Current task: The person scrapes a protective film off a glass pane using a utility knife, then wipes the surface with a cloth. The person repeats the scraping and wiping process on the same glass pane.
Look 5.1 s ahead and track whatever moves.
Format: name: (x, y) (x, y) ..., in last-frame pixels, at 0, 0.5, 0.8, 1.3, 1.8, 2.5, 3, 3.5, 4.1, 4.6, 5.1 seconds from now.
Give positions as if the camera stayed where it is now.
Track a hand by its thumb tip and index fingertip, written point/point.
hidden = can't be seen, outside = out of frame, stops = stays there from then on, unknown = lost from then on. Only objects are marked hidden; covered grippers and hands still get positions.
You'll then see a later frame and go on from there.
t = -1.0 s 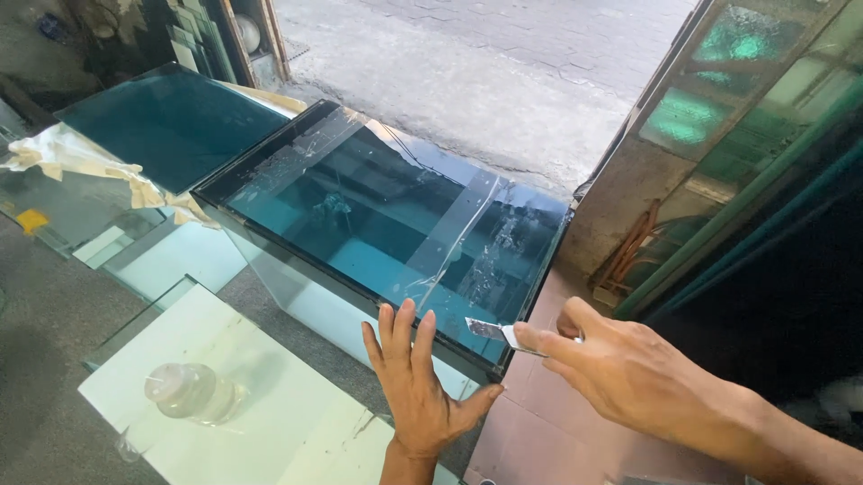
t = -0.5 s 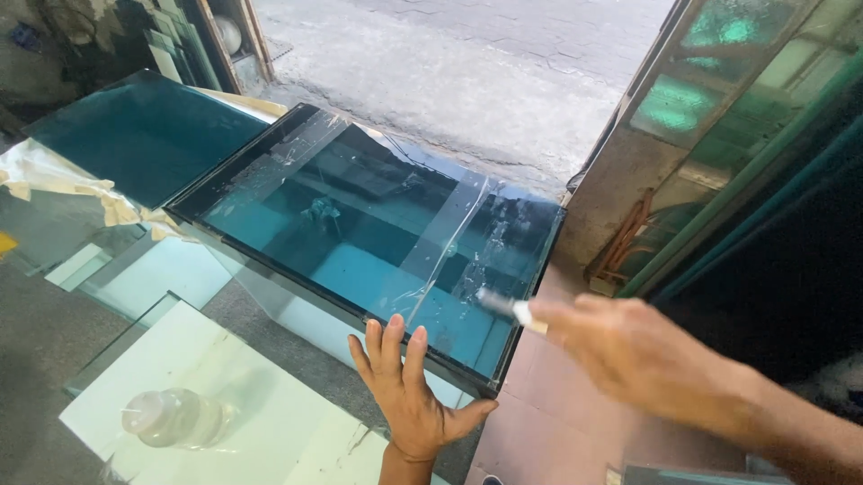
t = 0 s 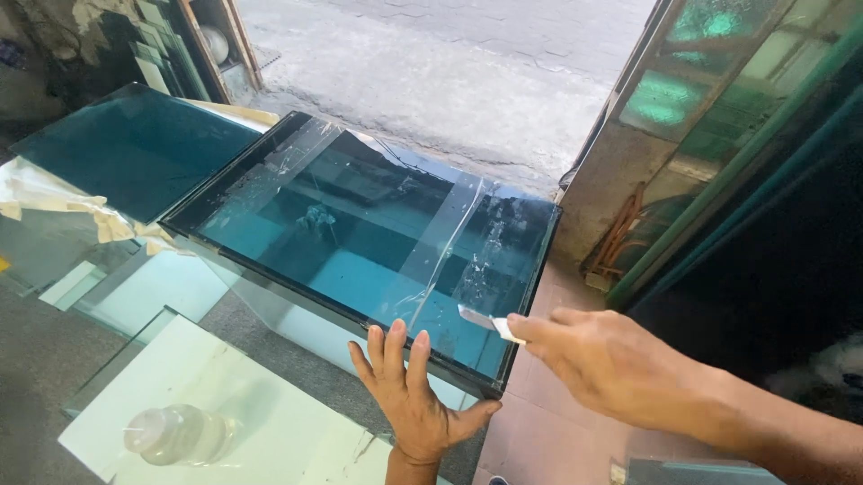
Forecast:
white utility knife: (504, 327) (503, 299) (521, 256) (537, 230) (539, 200) (520, 221) (640, 218) (613, 437) (644, 295) (564, 231) (552, 263)
left hand: (496, 401)/(422, 333) (498, 406)/(421, 336) (497, 401)/(417, 334) (498, 403)/(418, 336) (492, 403)/(411, 340) (450, 385)/(403, 342) (492, 268)/(438, 219) (481, 186)/(476, 192) (622, 394)/(617, 390) (510, 422)/(424, 374) (512, 390)/(446, 338)
right hand: (533, 352)/(503, 325) (525, 313)/(521, 322) (540, 271)/(541, 279) (551, 244)/(540, 240) (549, 210)/(544, 213) (539, 234)/(537, 239) (644, 225)/(624, 225) (606, 443)/(605, 432) (650, 317)/(631, 280) (582, 250)/(547, 213) (574, 281)/(536, 249)

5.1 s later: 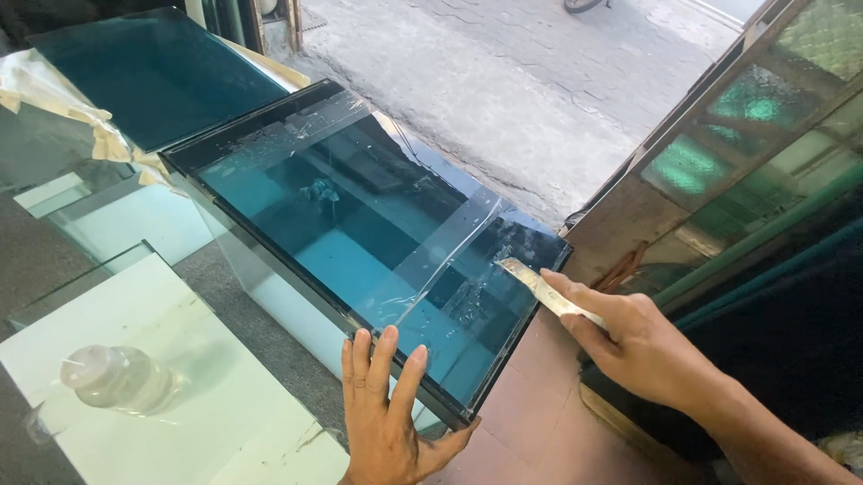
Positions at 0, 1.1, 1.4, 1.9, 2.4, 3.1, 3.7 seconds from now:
white utility knife: (550, 296) (500, 345) (484, 361) (474, 353) (501, 310) (509, 291) (513, 285)
left hand: (474, 415)/(423, 344) (467, 420)/(432, 376) (463, 426)/(431, 379) (458, 426)/(424, 379) (454, 426)/(421, 378) stops
right hand: (567, 320)/(537, 278) (528, 385)/(498, 335) (522, 388)/(491, 338) (512, 370)/(480, 322) (524, 338)/(494, 298) (534, 318)/(506, 282) (540, 309)/(509, 275)

